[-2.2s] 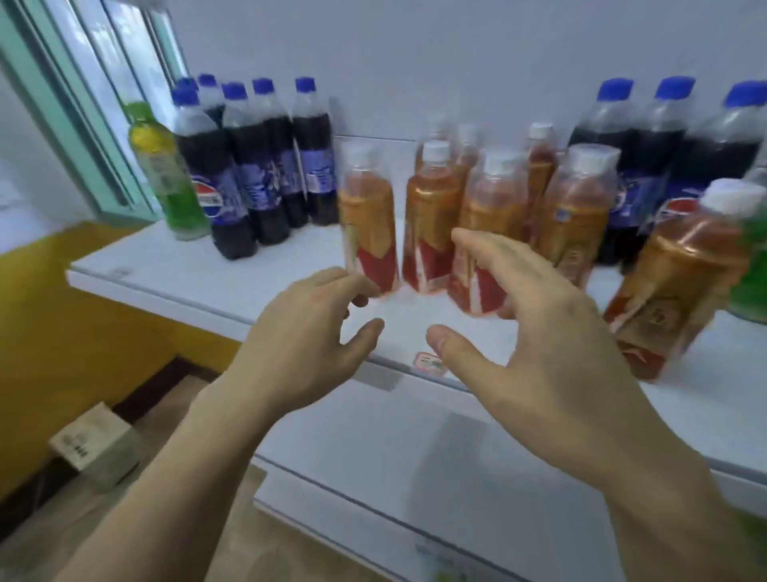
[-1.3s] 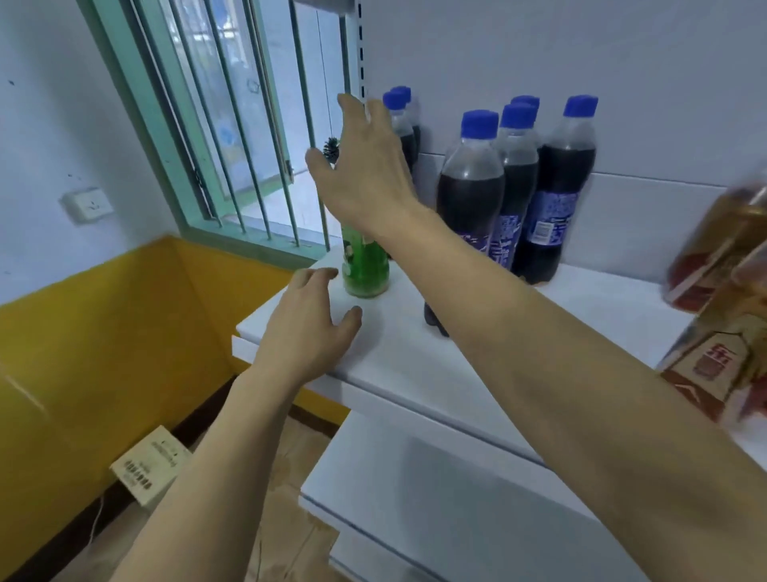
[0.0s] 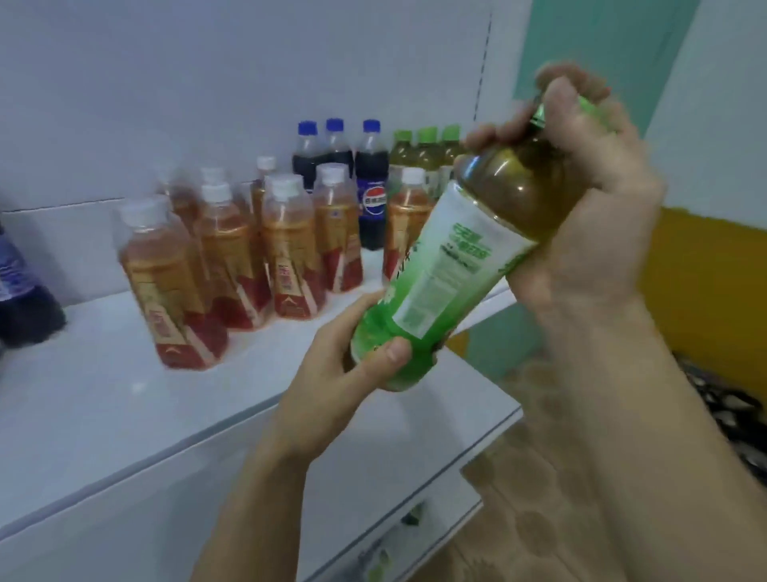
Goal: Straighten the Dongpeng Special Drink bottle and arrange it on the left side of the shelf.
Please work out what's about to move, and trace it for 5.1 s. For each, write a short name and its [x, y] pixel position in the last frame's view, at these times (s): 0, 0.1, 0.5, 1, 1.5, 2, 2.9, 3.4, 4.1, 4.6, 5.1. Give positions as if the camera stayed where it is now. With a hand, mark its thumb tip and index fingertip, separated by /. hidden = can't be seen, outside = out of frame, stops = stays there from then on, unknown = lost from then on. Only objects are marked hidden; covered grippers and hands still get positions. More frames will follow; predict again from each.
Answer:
green tea bottle: [467, 246] [526, 238] [519, 165] [452, 176] [445, 191] [431, 198] [426, 203] [419, 206] [424, 204] [424, 200] [432, 196]
left hand: [420, 340]/[416, 297] [499, 330]/[484, 290] [538, 225]/[485, 189] [469, 213]/[443, 199] [455, 226]/[434, 211] [459, 232]/[418, 207] [407, 189]/[433, 190] [405, 196]/[423, 200] [406, 196]/[436, 197] [417, 201]/[418, 207] [456, 243]/[429, 215]
right hand: [533, 103]/[527, 94] [591, 95]/[576, 91] [524, 81]/[533, 102] [450, 128]/[445, 124] [441, 143]/[432, 139] [517, 143]/[519, 130] [472, 177]/[478, 183] [465, 186]/[472, 192] [468, 186]/[473, 191] [496, 177]/[484, 174] [492, 232]/[483, 202]

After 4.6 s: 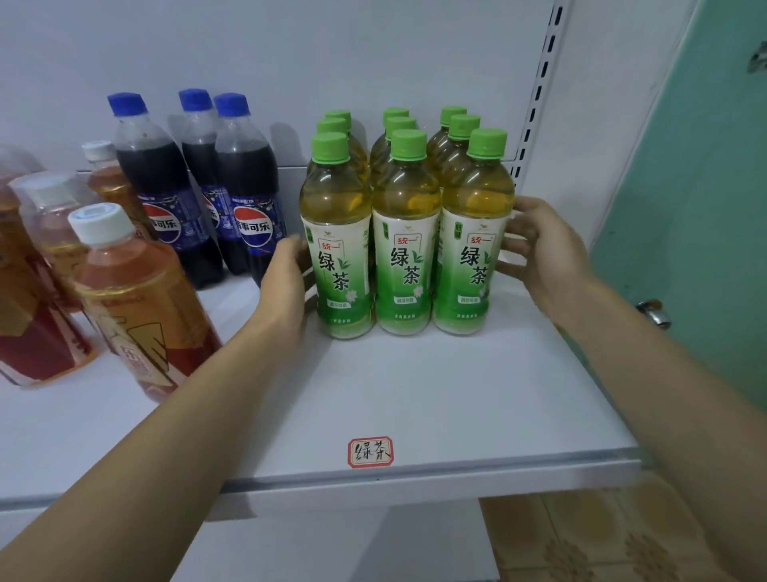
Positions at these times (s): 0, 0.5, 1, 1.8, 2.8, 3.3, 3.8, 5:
green tea bottle: [338, 238] [338, 237] [333, 236] [322, 255] stops
Pepsi bottle: [249, 192] [249, 192] [249, 192] [249, 192] [249, 192] [248, 203] hidden outside
left hand: [305, 241]/[333, 247] [367, 325]/[340, 265] [366, 321]/[332, 266] [217, 431]/[245, 389] [54, 429]/[42, 433] [70, 415]/[42, 434] unknown
right hand: [511, 220]/[497, 208] [450, 326]/[464, 262] [448, 325]/[460, 261] [314, 311]/[323, 262] outside/[60, 206] [172, 117]/[220, 91] unknown

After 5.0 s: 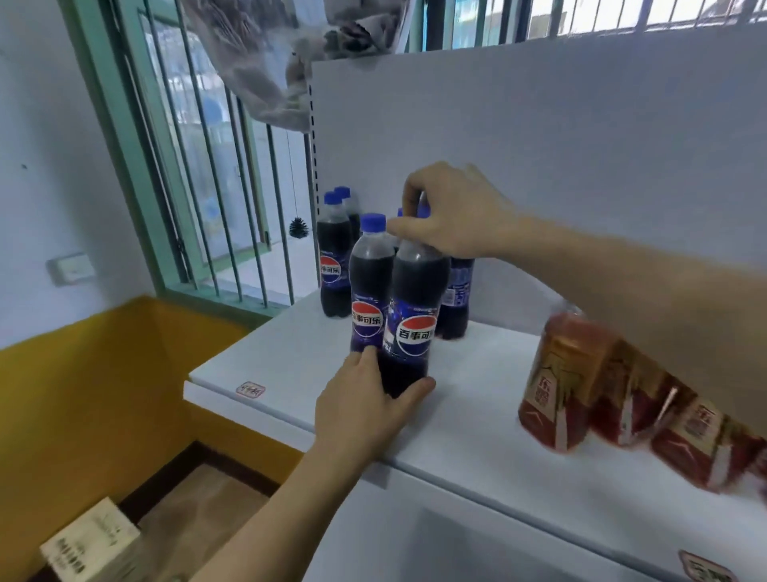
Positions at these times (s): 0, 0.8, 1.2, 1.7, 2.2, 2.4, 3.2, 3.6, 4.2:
Pepsi bottle: outside outside outside outside outside outside [328, 294] [320, 301] [320, 306]
left hand: [432, 377]/[385, 345] [537, 329]/[511, 326] outside outside outside outside [357, 356]/[315, 300] [353, 357]/[303, 309] [572, 298]/[562, 284]
right hand: [386, 221]/[409, 218] [523, 197]/[528, 193] outside outside unknown

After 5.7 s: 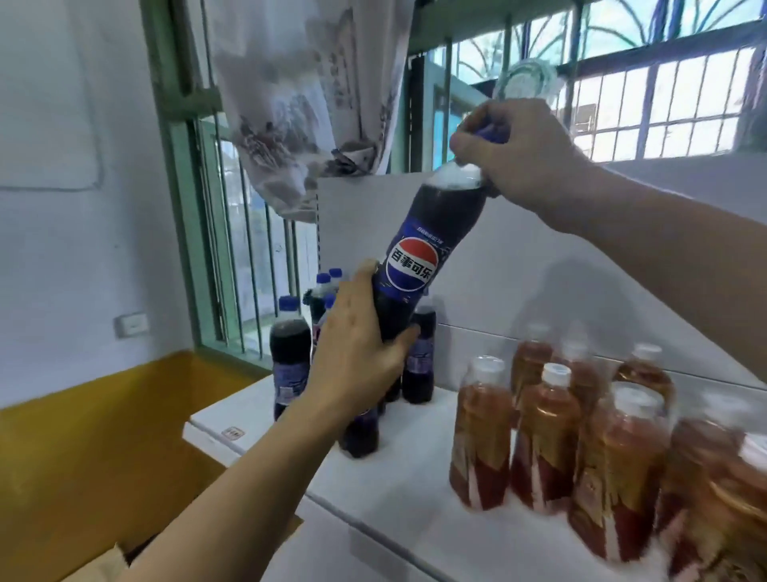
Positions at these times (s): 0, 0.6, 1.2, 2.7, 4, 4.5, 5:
Pepsi bottle: [425, 240] [251, 336] [273, 347] hidden hidden hidden hidden
orange Dongpeng bottle with white cap: [725, 528] [725, 528] [725, 528] [725, 528] [744, 440] [692, 415] [728, 436]
left hand: [418, 327]/[381, 261] [247, 387]/[238, 354] [274, 395]/[265, 367] [635, 455]/[634, 462] outside outside outside
right hand: [452, 139]/[457, 147] [241, 286]/[239, 287] [243, 304]/[246, 294] [718, 395]/[699, 387] [737, 439]/[764, 386] [682, 418]/[710, 371] [708, 464]/[707, 406]

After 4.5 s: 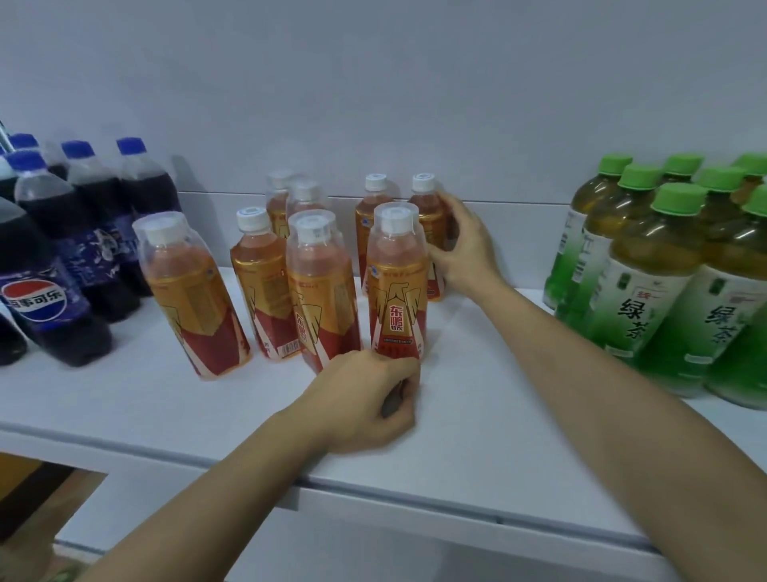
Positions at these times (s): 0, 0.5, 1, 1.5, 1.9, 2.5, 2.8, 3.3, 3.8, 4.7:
orange Dongpeng bottle with clear cup lid: [397, 286] [397, 286] [453, 269] [441, 277] [441, 277] [441, 277] [441, 277] [441, 277] [449, 265] [429, 266]
orange Dongpeng bottle with white cap: [373, 218] [373, 218] [373, 218] [373, 218] [378, 243] stops
orange Dongpeng bottle with clear cup lid: [306, 202] [306, 202] [306, 202] [306, 202] [306, 202] [306, 202] [300, 220] [316, 207] [310, 211] [310, 211]
right hand: [412, 241]/[436, 191] [382, 274]/[401, 222] [433, 287]/[452, 218] [368, 172]/[363, 129] [371, 235]/[369, 199] [305, 177]/[310, 159] [302, 233]/[289, 197] [317, 215]/[313, 189] [406, 223]/[424, 186] [343, 219]/[324, 162]

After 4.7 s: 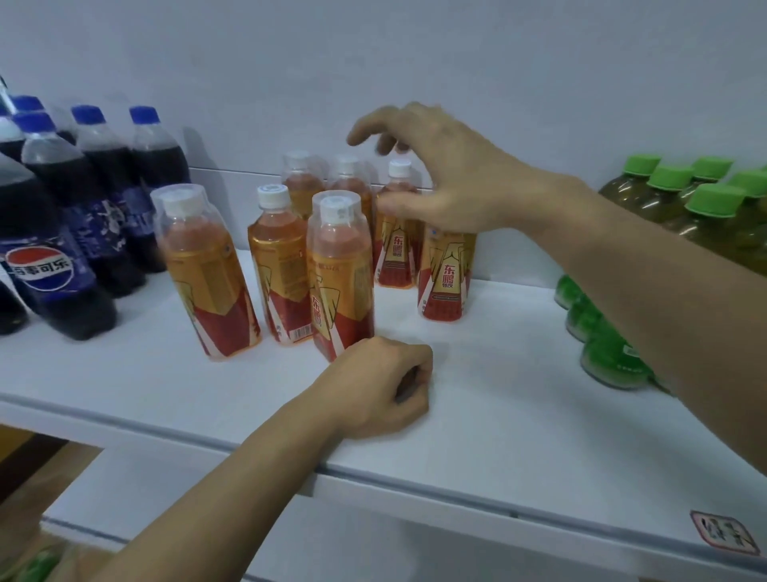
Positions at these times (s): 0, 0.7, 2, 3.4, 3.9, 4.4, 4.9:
orange Dongpeng bottle with clear cup lid: [340, 276] [384, 241] [362, 254] stops
orange Dongpeng bottle with white cap: [282, 266] [282, 266] [282, 266] [282, 266] [282, 266] [271, 264] [256, 263]
orange Dongpeng bottle with clear cup lid: [349, 182] [349, 182] [321, 209] hidden hidden hidden hidden
orange Dongpeng bottle with clear cup lid: [301, 186] [301, 186] [301, 186] [332, 240] [330, 234] [290, 270] [290, 270]
left hand: [426, 388]/[420, 388] [426, 387]/[416, 383] [330, 371]/[342, 366] [329, 375]/[337, 372] [327, 375]/[335, 372] [324, 383]/[333, 384] [327, 387]/[333, 384]
right hand: [372, 202]/[355, 141] [373, 230]/[353, 188] [327, 187]/[335, 173] [318, 212]/[314, 188] [305, 188]/[314, 180] [250, 240]/[264, 211] [239, 196]/[253, 193]

